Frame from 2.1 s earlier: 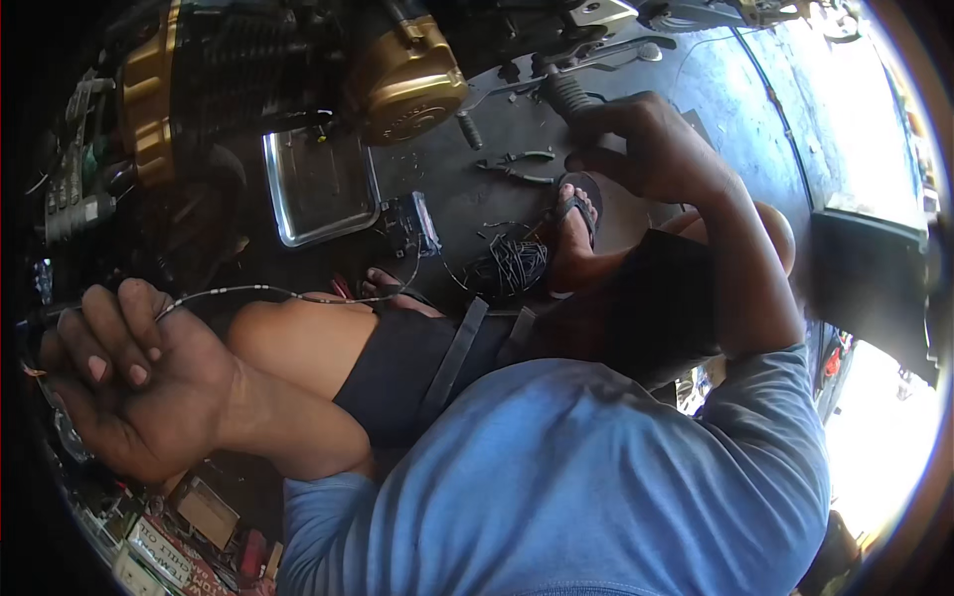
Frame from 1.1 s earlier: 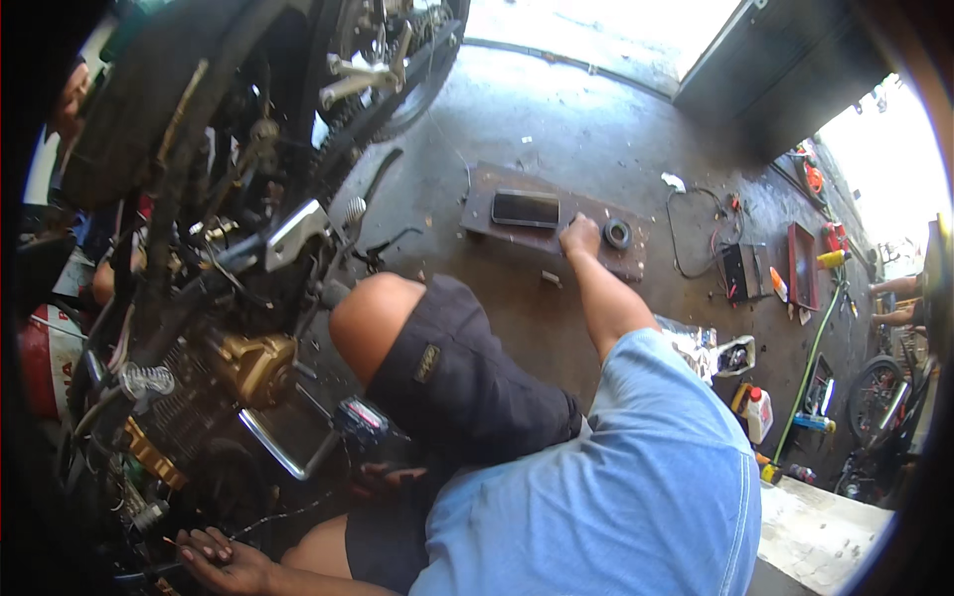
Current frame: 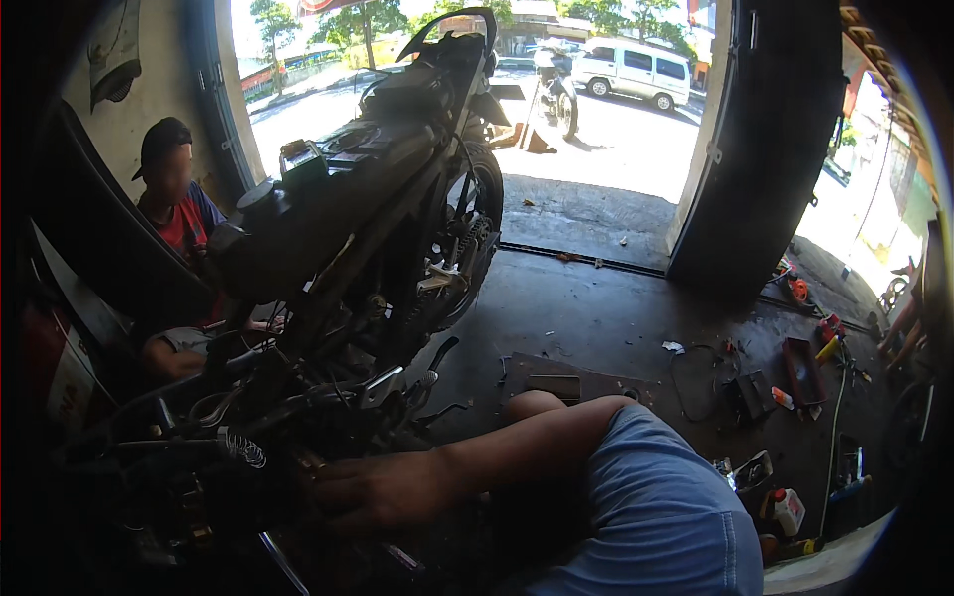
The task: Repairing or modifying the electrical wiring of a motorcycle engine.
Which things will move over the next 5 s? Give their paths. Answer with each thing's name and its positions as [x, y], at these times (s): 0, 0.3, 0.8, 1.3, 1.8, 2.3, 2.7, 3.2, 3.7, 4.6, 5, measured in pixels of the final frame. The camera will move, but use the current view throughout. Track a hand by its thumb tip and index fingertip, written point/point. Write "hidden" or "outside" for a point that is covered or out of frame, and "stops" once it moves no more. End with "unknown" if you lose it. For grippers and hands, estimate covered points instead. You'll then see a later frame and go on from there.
small brass wire terminal: hidden hidden hidden hidden hidden [334, 489] [337, 524] stops
left hand: [310, 507]/[312, 498] [314, 506]/[312, 496] [340, 518]/[328, 503] [358, 537]/[341, 520] [366, 525]/[356, 515] [358, 534]/[341, 543] [357, 531]/[332, 524] [355, 532]/[334, 516] [352, 529]/[335, 525] [331, 530]/[327, 526] [329, 533]/[323, 529]
right hand: [363, 543]/[317, 528] [356, 534]/[314, 521] [359, 527]/[314, 508] [374, 535]/[330, 521] [379, 518]/[350, 508] [348, 477]/[333, 468] [355, 512]/[334, 511] [354, 512]/[330, 506] [356, 511]/[334, 510] [368, 499]/[336, 483] [363, 517]/[327, 497]

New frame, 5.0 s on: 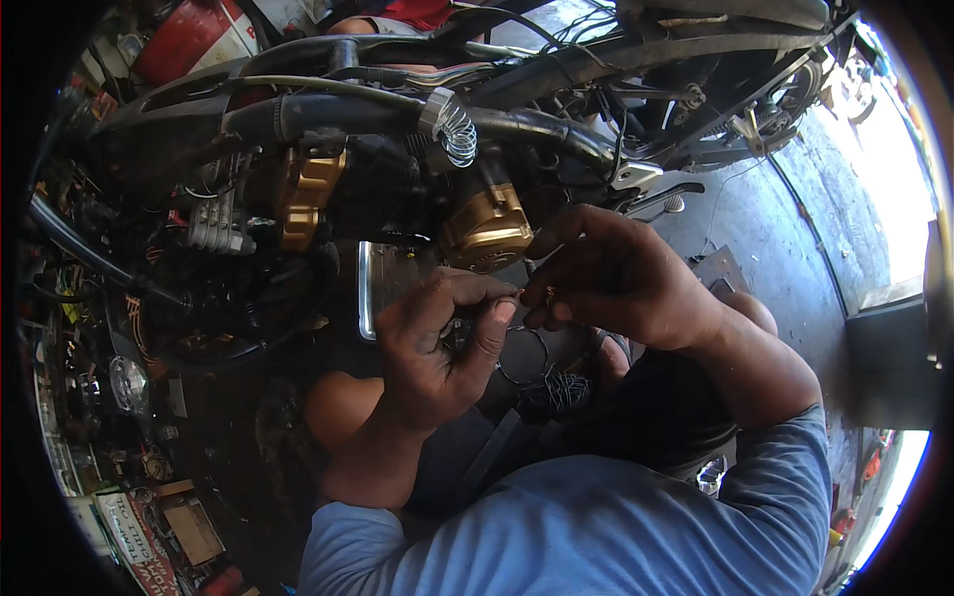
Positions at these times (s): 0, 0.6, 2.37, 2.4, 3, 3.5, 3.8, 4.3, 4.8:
thin black-and-white wire: [541, 346] [545, 341] [551, 347] [552, 347] [553, 352] [527, 341] [495, 349] [439, 358] [454, 395]
small brass wire terminal: [531, 297] [530, 296] [542, 304] [543, 305] [543, 311] [493, 277] [487, 275] [422, 278] [455, 308]
diagonal cutting pliers: [561, 316] [561, 316] [561, 316] [561, 316] [561, 316] [561, 316] [561, 316] [542, 329] [631, 196]
left hand: [504, 305]/[500, 294] [519, 312]/[510, 301] [532, 313]/[533, 295] [533, 316]/[535, 297] [528, 318]/[531, 307] [470, 299]/[460, 287] [462, 295]/[461, 287] [402, 300]/[397, 286] [437, 342]/[423, 320]
right hand: [561, 309]/[533, 255] [562, 299]/[546, 278] [567, 300]/[562, 275] [567, 301]/[562, 276] [566, 305]/[567, 284] [607, 349]/[581, 304] [596, 357]/[583, 333] [572, 325]/[570, 305] [554, 323]/[561, 240]

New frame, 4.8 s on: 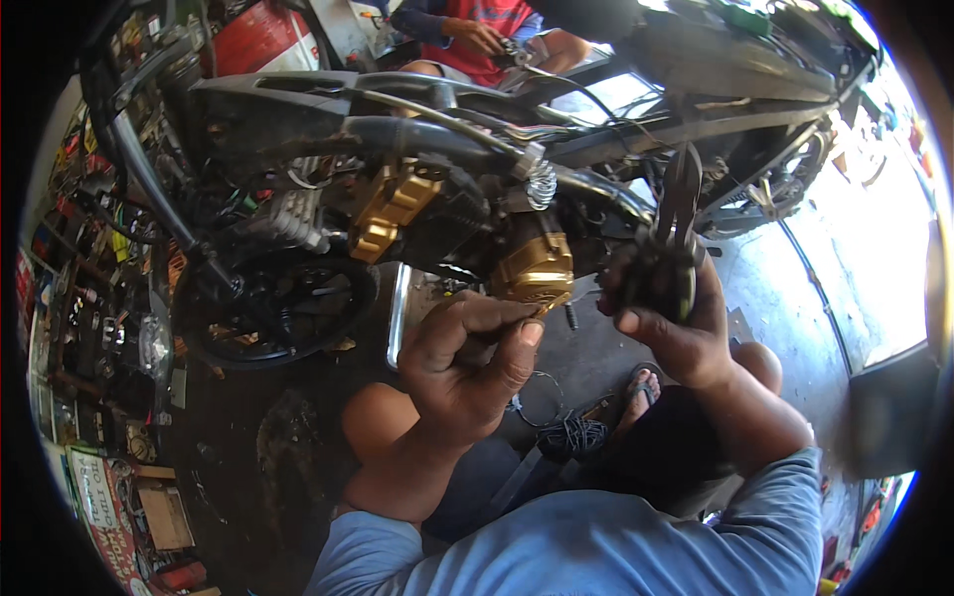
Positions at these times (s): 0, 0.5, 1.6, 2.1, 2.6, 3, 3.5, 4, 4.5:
thin black-and-white wire: [537, 377] [594, 361] [585, 367] [584, 368] [567, 373] [552, 377] [531, 382] [543, 396] hidden
small brass wire terminal: [547, 305] [581, 328] [581, 326] [581, 329] [570, 321] [561, 315] [548, 305] [565, 323] [570, 346]
diagonal cutting pliers: [674, 238] [656, 252] [667, 266] [652, 268] [650, 258] [655, 252] [590, 305] [602, 310] [606, 325]
left hand: [529, 331]/[519, 313] [569, 344]/[562, 327] [569, 346]/[564, 325] [568, 343]/[563, 327] [568, 338]/[559, 331] [571, 335]/[563, 328] [533, 326]/[522, 314] [548, 346]/[533, 333] [545, 358]/[529, 346]
right hand: [611, 333]/[622, 268] [605, 331]/[625, 282] [607, 326]/[624, 287] [602, 336]/[616, 302] [590, 331]/[590, 301] [596, 324]/[594, 306] [615, 329]/[597, 301] [618, 326]/[600, 290] [634, 329]/[609, 294]

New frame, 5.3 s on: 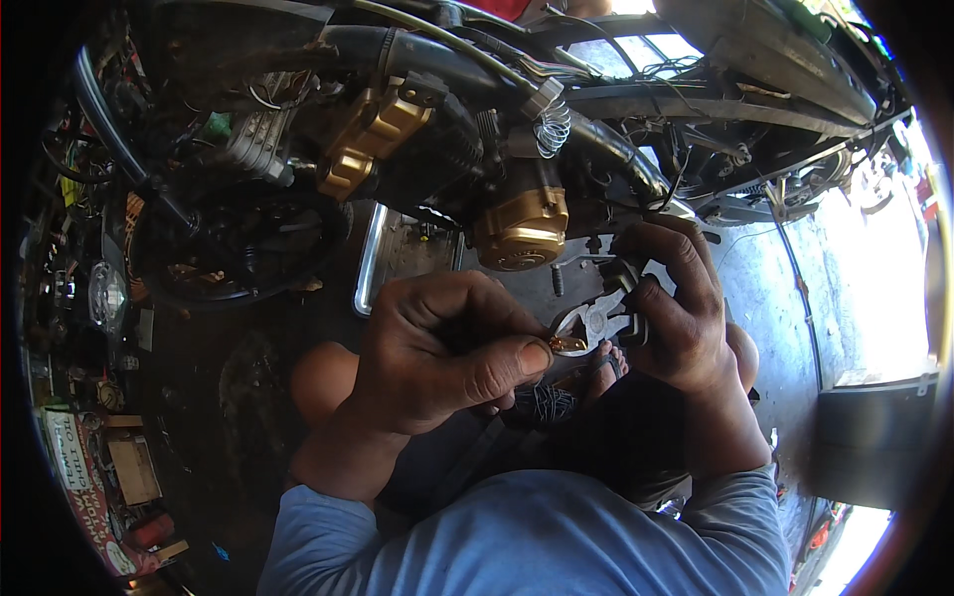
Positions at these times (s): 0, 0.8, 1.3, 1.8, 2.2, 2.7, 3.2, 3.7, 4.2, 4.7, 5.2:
small brass wire terminal: [566, 346] [571, 342] [569, 334] [570, 333] [568, 332] [563, 332] [558, 325] [557, 313] [553, 319] [555, 317] [530, 273]
diagonal cutting pliers: [608, 314] [610, 314] [608, 308] [605, 307] [604, 306] [602, 309] [596, 303] [594, 298] [592, 304] [593, 304] [586, 287]
left hand: [537, 353]/[527, 339] [539, 354]/[530, 334] [533, 353]/[526, 326] [541, 349]/[530, 326] [537, 345]/[519, 330] [535, 346]/[513, 331] [527, 341]/[512, 323] [529, 335]/[515, 311] [531, 339]/[513, 321] [534, 335]/[517, 314] [503, 299]/[492, 290]
right hand: [632, 314]/[618, 274] [634, 311]/[625, 275] [636, 309]/[623, 270] [633, 303]/[627, 267] [632, 303]/[630, 271] [634, 307]/[631, 274] [629, 304]/[621, 270] [632, 300]/[621, 269] [626, 300]/[620, 271] [631, 303]/[629, 281] [612, 326]/[598, 288]

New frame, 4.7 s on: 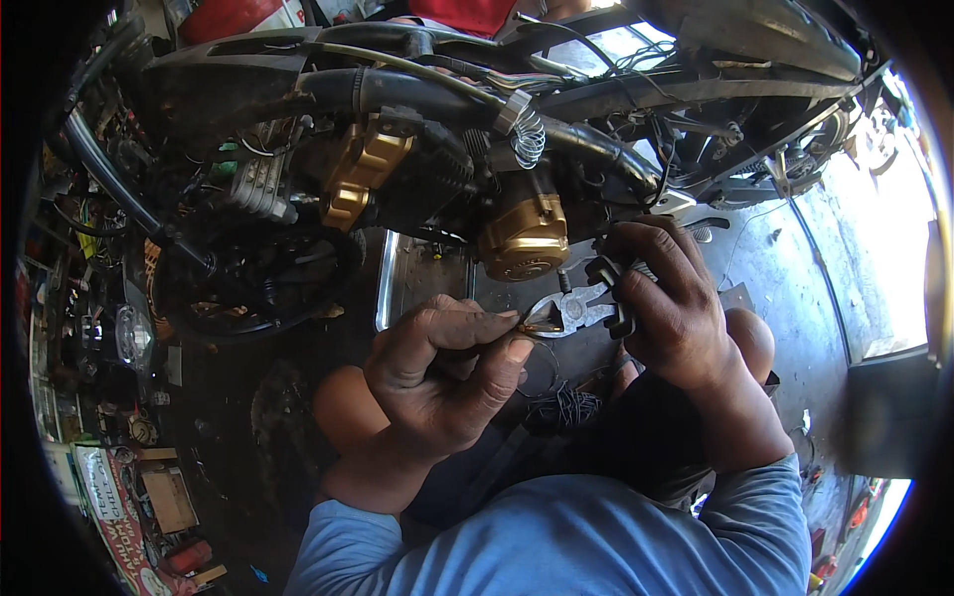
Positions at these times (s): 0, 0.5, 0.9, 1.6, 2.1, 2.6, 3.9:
thin black-and-white wire: hidden [514, 350] [525, 350] [539, 351] [543, 352] [550, 354] [549, 356]
small brass wire terminal: [540, 325] [510, 286] [500, 297] [521, 307] [525, 312] stops
diagonal cutting pliers: [587, 307] [580, 291] [556, 307] [568, 309] stops
left hand: [521, 344]/[502, 326] [485, 313]/[476, 305] [495, 326]/[472, 309] [510, 334]/[483, 311] [514, 338]/[487, 316] [514, 338]/[493, 322] [509, 336]/[489, 325]
right hand: [627, 302]/[620, 280] [612, 327]/[591, 291] [595, 352]/[570, 309] [611, 327]/[590, 293] [613, 322]/[599, 292] [617, 326]/[604, 296] [617, 315]/[599, 283]

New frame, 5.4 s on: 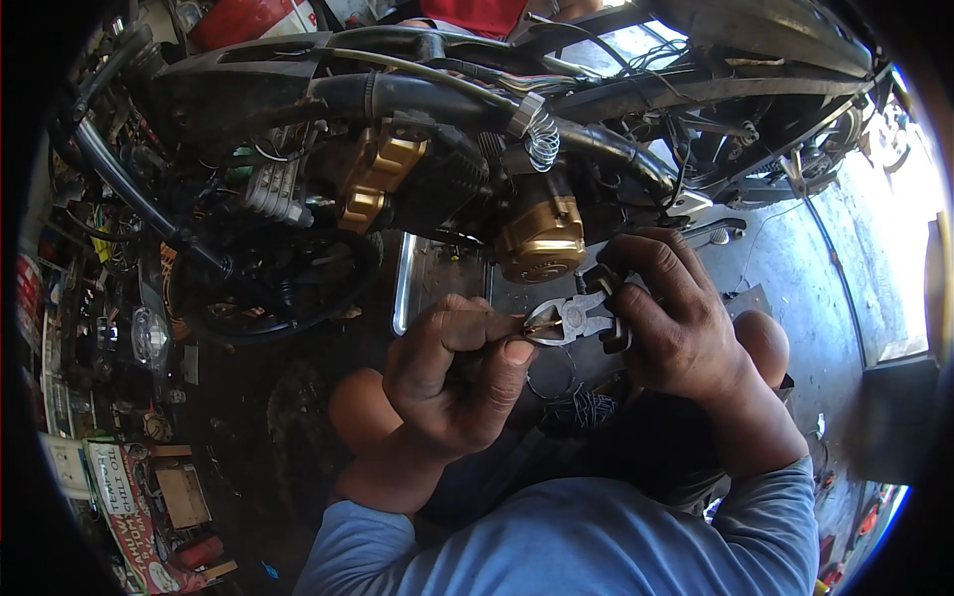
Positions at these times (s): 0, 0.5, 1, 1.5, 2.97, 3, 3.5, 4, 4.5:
thin black-and-white wire: [563, 361] [560, 360] [558, 361] [562, 362] [545, 354] [544, 354] [536, 356] [538, 358] [543, 359]
small brass wire terminal: [541, 325] [543, 323] [543, 328] [546, 325] [539, 298] [538, 297] [529, 302] [538, 309] [541, 313]
diagonal cutting pliers: [589, 316] [589, 311] [592, 316] [594, 319] [590, 302] stops
left hand: [522, 343]/[505, 331] [520, 339]/[506, 330] [522, 343]/[510, 336] [522, 348]/[509, 330] [514, 324]/[509, 311] [514, 323]/[510, 309] [492, 313]/[502, 308] [498, 319]/[511, 312] [505, 321]/[510, 308]
right hand: [628, 317]/[615, 293] [629, 310]/[617, 284] [628, 321]/[622, 298] [633, 328]/[625, 305] [631, 321]/[617, 298] [631, 321]/[616, 298] [636, 304]/[607, 267] stops

